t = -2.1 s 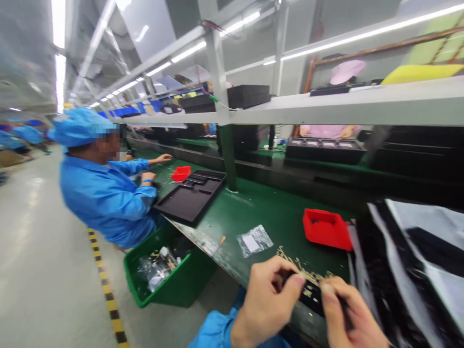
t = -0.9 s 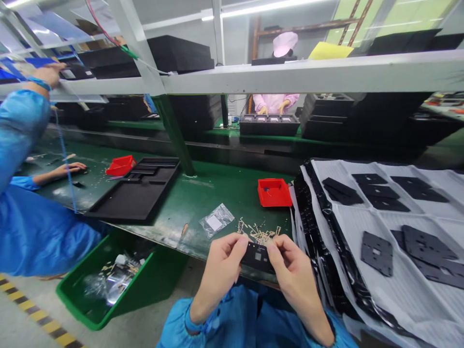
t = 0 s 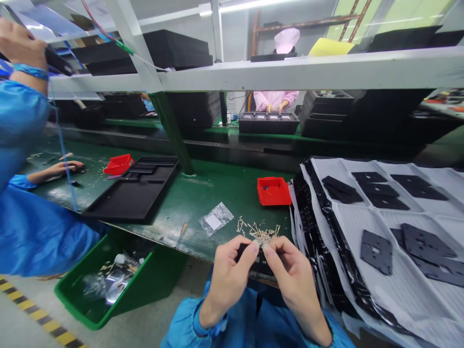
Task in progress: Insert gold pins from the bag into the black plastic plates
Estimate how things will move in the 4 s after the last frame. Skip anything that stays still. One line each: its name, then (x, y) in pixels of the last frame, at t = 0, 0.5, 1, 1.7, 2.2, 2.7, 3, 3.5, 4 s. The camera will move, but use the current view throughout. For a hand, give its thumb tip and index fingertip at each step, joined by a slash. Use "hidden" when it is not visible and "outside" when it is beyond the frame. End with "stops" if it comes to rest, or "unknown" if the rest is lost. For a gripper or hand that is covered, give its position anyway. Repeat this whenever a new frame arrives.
black plastic plate: (260, 261) (258, 258) (262, 258) (245, 169) hidden hidden hidden hidden hidden
left hand: (256, 242)/(254, 260) (246, 236)/(248, 257) (258, 238)/(253, 252) (242, 164)/(239, 169) (274, 162)/(271, 162) (286, 220)/(284, 217) (279, 217)/(280, 217) (261, 220)/(266, 222) (255, 224)/(258, 224)
right hand: (265, 248)/(268, 261) (270, 245)/(274, 259) (269, 243)/(273, 258) (251, 253)/(248, 263) unknown

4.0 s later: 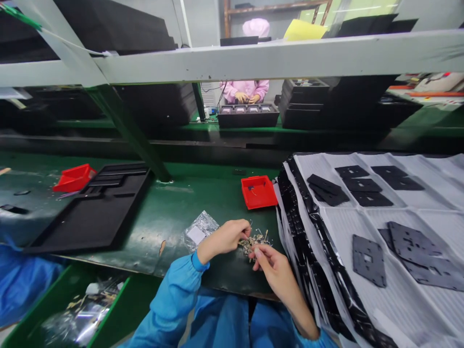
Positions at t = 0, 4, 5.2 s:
black plastic plate: (368, 260) (242, 256) (247, 263)
left hand: (240, 237)/(244, 238) (238, 266)/(236, 249) (250, 270)/(257, 257)
right hand: (254, 248)/(249, 251) (261, 270)/(262, 266) (259, 266)/(259, 271)

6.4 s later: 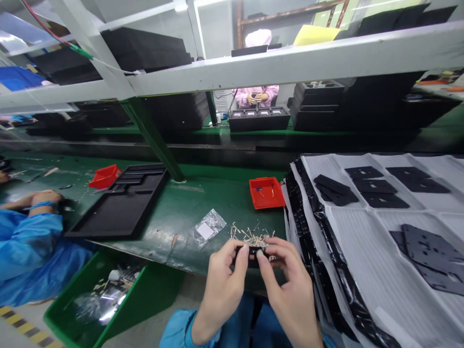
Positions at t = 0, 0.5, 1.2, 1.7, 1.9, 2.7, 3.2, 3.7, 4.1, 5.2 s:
black plastic plate: (253, 252) (254, 261) (254, 271) (247, 275) (247, 274) (265, 280) (268, 299) (267, 310) (261, 294) (277, 318)
left hand: (247, 246)/(251, 254) (244, 246)/(249, 255) (253, 253)/(246, 265) (256, 262)/(240, 272) (251, 254)/(241, 273) (252, 290)/(262, 285) (266, 340)/(266, 308) outside/(264, 320) (249, 306)/(258, 296) unknown
right hand: (264, 256)/(265, 253) (271, 265)/(266, 267) (271, 281)/(270, 286) (268, 289)/(263, 297) (266, 282)/(264, 291) (276, 280)/(272, 280) (284, 296)/(284, 310) (280, 323)/(280, 311) (269, 299)/(267, 300) unknown

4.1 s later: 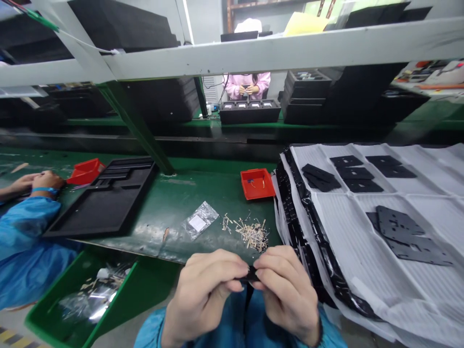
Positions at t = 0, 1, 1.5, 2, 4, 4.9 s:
black plastic plate: (251, 275) (266, 294) (275, 305) (275, 296) (269, 282) (230, 163)

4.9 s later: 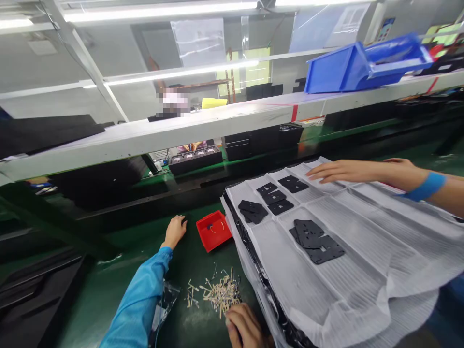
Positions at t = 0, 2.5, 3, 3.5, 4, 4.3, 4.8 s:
black plastic plate: (252, 210) (249, 206) (168, 286) (167, 347) (167, 330) (163, 320) (172, 313)
left hand: (185, 221)/(185, 218) (246, 204)/(239, 200) (174, 281)/(175, 268) (165, 341)/(172, 333) (163, 332)/(170, 324) (160, 326)/(167, 316) (166, 315)/(172, 315)

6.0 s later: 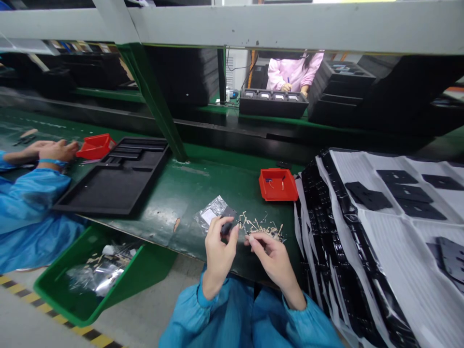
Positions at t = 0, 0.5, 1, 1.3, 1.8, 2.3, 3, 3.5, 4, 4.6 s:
black plastic plate: (228, 223) (238, 228) (226, 216) (217, 208) (241, 227) (260, 232) (264, 235) (265, 238) (275, 243) (266, 249)
small gold pin: hidden hidden hidden (245, 228) (263, 226) hidden hidden hidden hidden hidden
left hand: (235, 226)/(235, 221) (241, 231)/(244, 233) unknown
right hand: (250, 239)/(245, 240) (245, 241)/(240, 242) (271, 201)/(272, 193) (260, 225)/(237, 233) (268, 224)/(261, 233) (267, 233)/(264, 233) (271, 237)/(269, 237) (273, 239)/(271, 239) (277, 249)/(282, 238) (282, 251)/(278, 257)

